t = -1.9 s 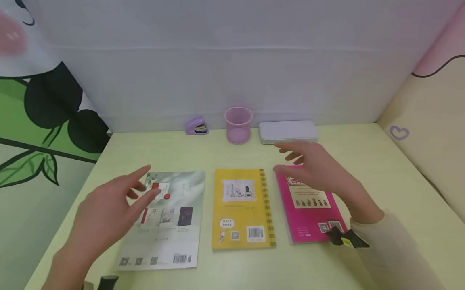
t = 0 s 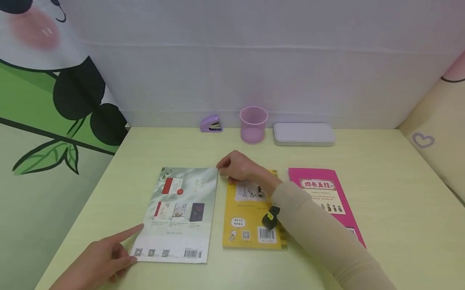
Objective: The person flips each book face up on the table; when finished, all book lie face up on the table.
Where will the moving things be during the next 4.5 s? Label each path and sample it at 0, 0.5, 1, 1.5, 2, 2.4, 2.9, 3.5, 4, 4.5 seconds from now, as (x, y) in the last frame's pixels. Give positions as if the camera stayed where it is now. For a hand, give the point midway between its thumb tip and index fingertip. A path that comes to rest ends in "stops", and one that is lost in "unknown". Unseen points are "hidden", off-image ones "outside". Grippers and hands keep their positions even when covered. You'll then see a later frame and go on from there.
white magazine with pale green back cover: (180, 210) (180, 209) (180, 211) (178, 211) (178, 210) (175, 208) (173, 206) (171, 202) (169, 201) (166, 197)
left hand: (134, 242) (134, 242) (134, 242) (135, 244) (141, 246) (143, 247) (146, 246) (138, 253) (134, 252) (130, 250)
right hand: (212, 171) (210, 167) (207, 168) (205, 166) (204, 164) (202, 162) (202, 158) (201, 153) (199, 150) (199, 149)

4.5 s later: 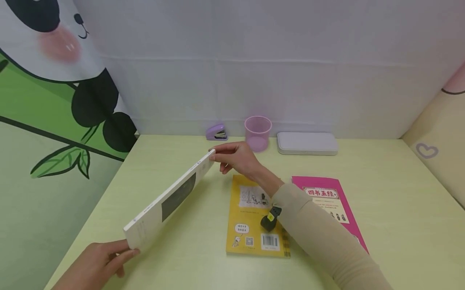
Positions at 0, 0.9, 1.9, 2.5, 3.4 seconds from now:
white magazine with pale green back cover: (172, 201) (169, 197) (171, 188) (172, 189) (184, 190)
left hand: (135, 253) (130, 246) (117, 217) (118, 217) (127, 216)
right hand: (205, 155) (204, 150) (210, 142) (213, 143) (221, 144)

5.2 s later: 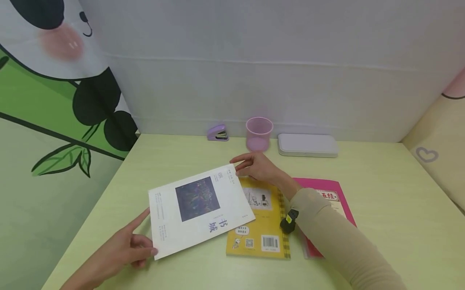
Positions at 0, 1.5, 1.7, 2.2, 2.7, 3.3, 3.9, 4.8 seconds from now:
left hand: (148, 228) (151, 235) (152, 235) (144, 217) (148, 205) (150, 204) (151, 204) (148, 208)
right hand: (227, 167) (226, 172) (227, 172) (232, 169) (239, 180) (240, 204) (241, 209) (239, 205)

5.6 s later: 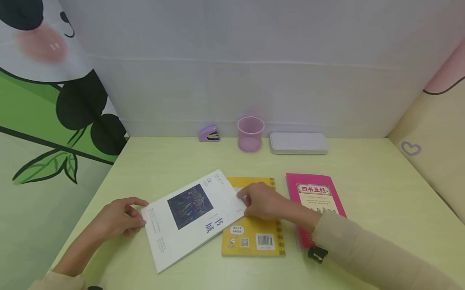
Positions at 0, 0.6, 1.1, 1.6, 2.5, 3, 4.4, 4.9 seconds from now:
white magazine with pale green back cover: (194, 213) (194, 213) (191, 214) (184, 213) (176, 211) (175, 210) (181, 196) (183, 193)
left hand: (141, 213) (141, 214) (135, 221) (131, 226) (123, 235) (121, 238) (140, 220) (144, 217)
right hand: (234, 204) (234, 202) (230, 194) (225, 188) (214, 182) (211, 180) (210, 172) (210, 173)

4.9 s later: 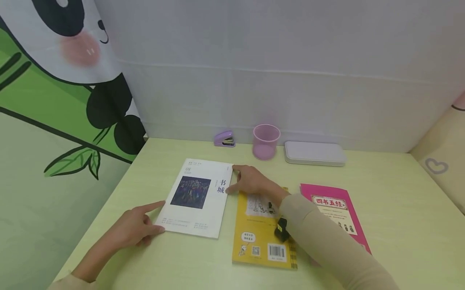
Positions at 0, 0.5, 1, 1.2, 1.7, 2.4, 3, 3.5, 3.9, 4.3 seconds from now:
left hand: (157, 216) (159, 214) (159, 213) (159, 214) (159, 213) (159, 213) (158, 212) (159, 211) (174, 206) unknown
right hand: (223, 177) (223, 176) (223, 176) (223, 176) (223, 176) (223, 176) (223, 177) (224, 171) (230, 161) unknown

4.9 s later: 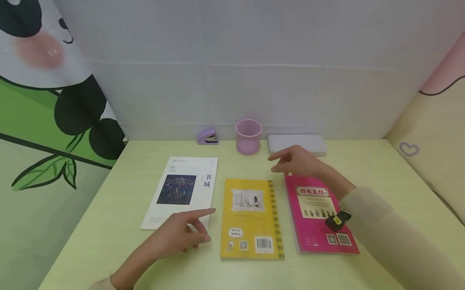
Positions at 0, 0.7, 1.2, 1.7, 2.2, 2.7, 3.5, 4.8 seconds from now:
left hand: (207, 225) (218, 233) stops
right hand: (263, 166) (265, 185) stops

